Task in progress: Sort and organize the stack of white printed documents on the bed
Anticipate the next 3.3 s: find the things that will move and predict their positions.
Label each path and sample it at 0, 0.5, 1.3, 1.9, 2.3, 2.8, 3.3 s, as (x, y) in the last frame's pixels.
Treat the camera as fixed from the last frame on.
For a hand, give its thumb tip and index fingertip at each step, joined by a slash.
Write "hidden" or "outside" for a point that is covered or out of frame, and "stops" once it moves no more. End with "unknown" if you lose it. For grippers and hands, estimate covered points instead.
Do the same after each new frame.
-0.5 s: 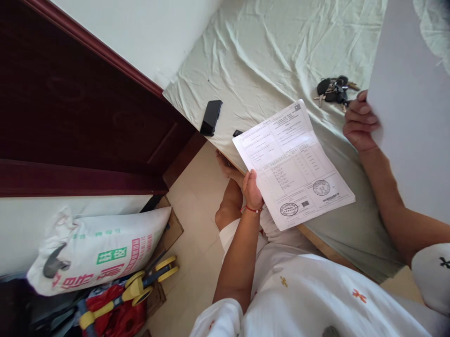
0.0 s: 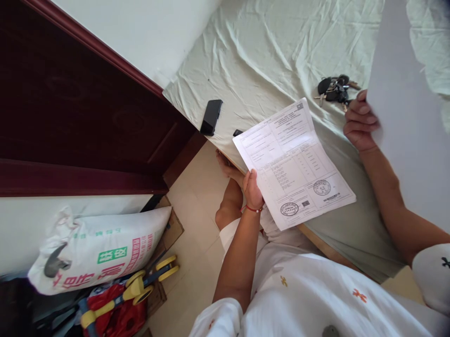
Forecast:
blank white paper sheet: (370, 139) (337, 155) (296, 171) (296, 172) (297, 172) (294, 165) (298, 168)

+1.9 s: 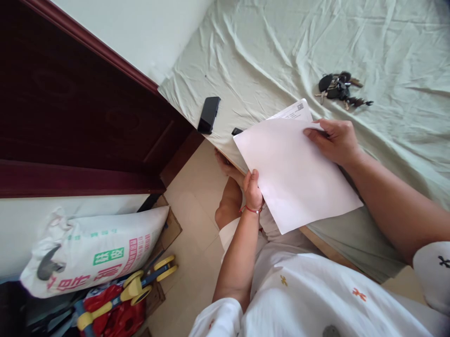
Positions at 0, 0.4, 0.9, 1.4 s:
right hand: (303, 132)/(314, 138) (302, 131)/(308, 137) (307, 127)/(312, 108) (309, 129)/(306, 137)

